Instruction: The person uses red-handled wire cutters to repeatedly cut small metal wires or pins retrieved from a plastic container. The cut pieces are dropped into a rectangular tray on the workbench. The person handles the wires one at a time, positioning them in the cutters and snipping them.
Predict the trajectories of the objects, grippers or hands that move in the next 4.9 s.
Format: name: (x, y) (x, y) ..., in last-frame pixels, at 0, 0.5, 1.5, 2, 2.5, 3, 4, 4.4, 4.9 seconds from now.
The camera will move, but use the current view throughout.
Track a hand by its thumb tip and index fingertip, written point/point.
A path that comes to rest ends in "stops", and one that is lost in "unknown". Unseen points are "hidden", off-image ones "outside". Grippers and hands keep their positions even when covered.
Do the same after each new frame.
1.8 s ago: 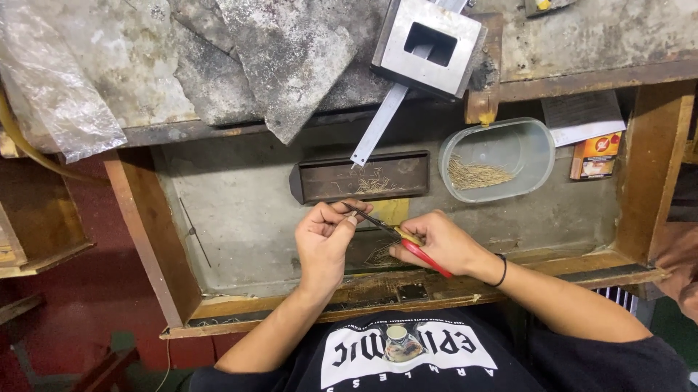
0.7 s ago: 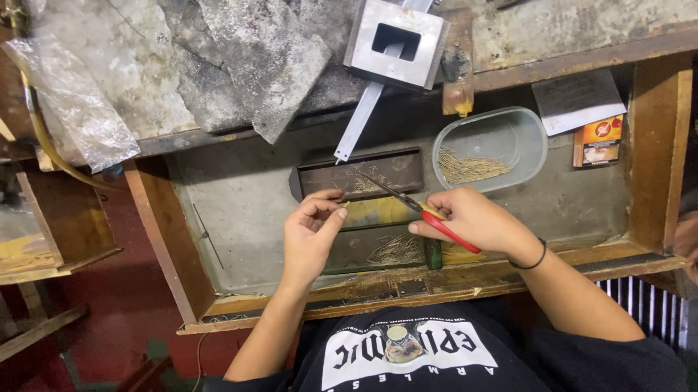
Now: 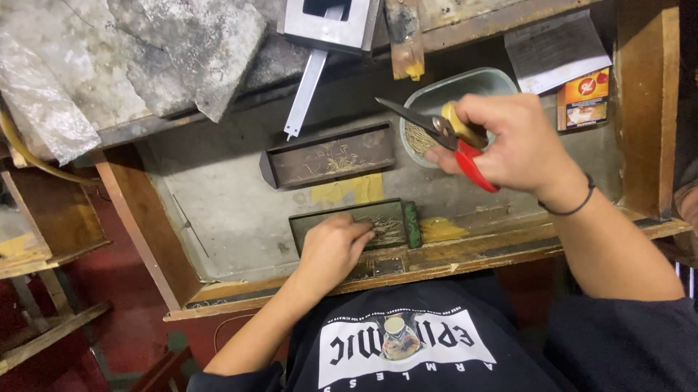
red and yellow handled wire cutters: (445, 128) (456, 127) (444, 136) (446, 130) (448, 129) (474, 98) (516, 73) stops
left hand: (370, 235)/(370, 232) (340, 189)/(349, 184) (359, 186)/(352, 183) (354, 179)/(347, 190) (333, 157)/(334, 155) (380, 182)/(369, 176) (459, 132)/(474, 114) (449, 136)/(449, 137) (441, 142)/(442, 146)
right hand: (431, 151)/(462, 142) (448, 137)/(486, 134) (480, 141)/(489, 140) (482, 136)/(489, 137) (482, 136)/(491, 136) (471, 123)/(507, 92) (525, 96)/(534, 61) (514, 87)/(546, 63) (507, 88)/(544, 66)

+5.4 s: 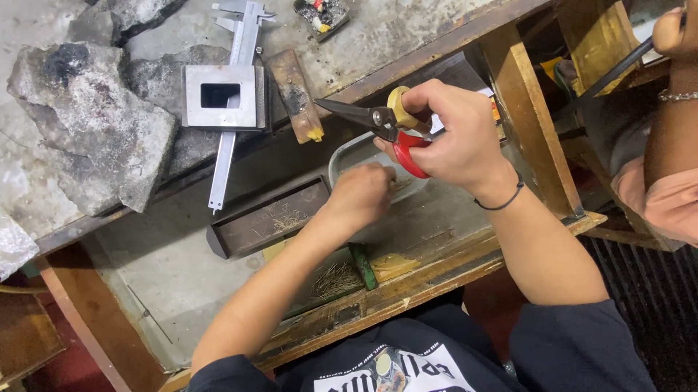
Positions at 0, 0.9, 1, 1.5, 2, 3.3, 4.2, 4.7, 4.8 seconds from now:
red and yellow handled wire cutters: (389, 123) (386, 125) (387, 124) (384, 126) (384, 127) (386, 132) (272, 225) (289, 215) (288, 218)
small bunch of thin gold wires: hidden hidden hidden hidden hidden hidden (258, 245) (271, 240) (274, 241)
left hand: (386, 190)/(386, 187) (386, 173)/(383, 168) (382, 176)/(379, 169) (374, 189)/(379, 183) (382, 183)/(377, 180) (380, 188)/(386, 180) (262, 255)/(271, 257) (265, 247)/(274, 246) (269, 248)/(278, 246)
right hand: (386, 136)/(406, 117) (410, 139)/(397, 113) (406, 139)/(396, 113) (403, 141)/(395, 112) (407, 142)/(399, 112) (397, 148)/(403, 117) (262, 250)/(266, 223) (282, 236)/(284, 213) (282, 239)/(285, 216)

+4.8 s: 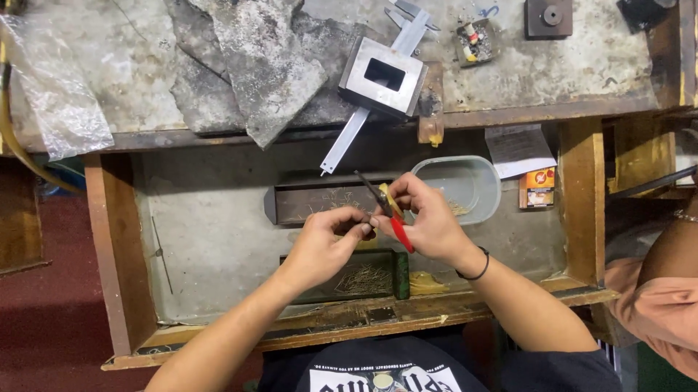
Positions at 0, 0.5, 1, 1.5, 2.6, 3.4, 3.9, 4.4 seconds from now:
red and yellow handled wire cutters: (387, 205) (383, 221) (372, 241) (370, 240) (365, 242) (391, 205) (403, 197) (404, 200)
left hand: (367, 225)/(374, 226) (362, 215)/(369, 207) (362, 213)/(369, 207) (363, 218)/(362, 191) (362, 221)/(353, 187) (361, 227)/(362, 197) (363, 227)/(365, 207) (368, 225)/(365, 221)
right hand: (374, 222)/(383, 201) (394, 225)/(381, 204) (355, 232)/(361, 215) (361, 227)/(365, 214) (358, 232)/(363, 216) (369, 221)/(382, 199) (379, 211)/(394, 189) (378, 213)/(393, 191)

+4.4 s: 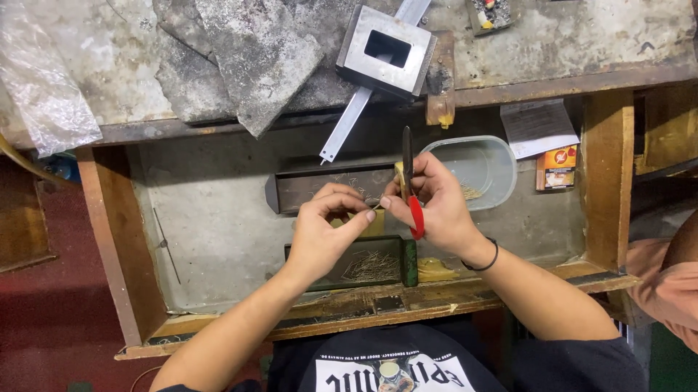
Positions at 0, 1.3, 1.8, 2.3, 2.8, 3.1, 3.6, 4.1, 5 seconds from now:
red and yellow handled wire cutters: (409, 187) (384, 201) (385, 198) (398, 183) (401, 177) (402, 174) (403, 175) (399, 183) (402, 201)
small bunch of thin gold wires: (374, 207) (340, 190) (340, 189) (322, 169) stops
left hand: (371, 215)/(368, 210) (334, 196)/(331, 201) (336, 195)/(334, 200) (321, 177)/(320, 182) (325, 174)/(323, 181) stops
right hand: (381, 202)/(397, 178) (387, 225)/(396, 212) (388, 222)/(399, 208) (394, 201)/(409, 193) (396, 195)/(413, 187) (399, 191)/(415, 183) (399, 191)/(418, 181) (393, 204)/(402, 191) (397, 228)/(407, 220)

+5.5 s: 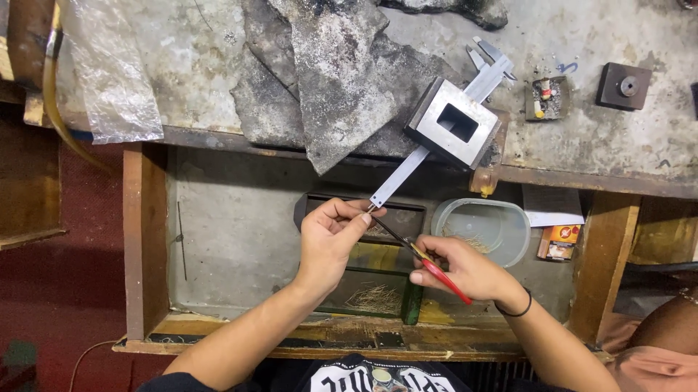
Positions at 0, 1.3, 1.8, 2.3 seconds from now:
red and yellow handled wire cutters: (416, 250) (413, 244) (403, 253) (402, 270)
small bunch of thin gold wires: (371, 209) (370, 210) (370, 222) (365, 240)
left hand: (370, 215)/(368, 216) (369, 215)/(366, 216) (370, 228)/(365, 230) (368, 244)/(360, 248)
right hand: (408, 275)/(421, 269) (401, 265)/(415, 258) (398, 277)/(414, 277) (397, 287)/(414, 293)

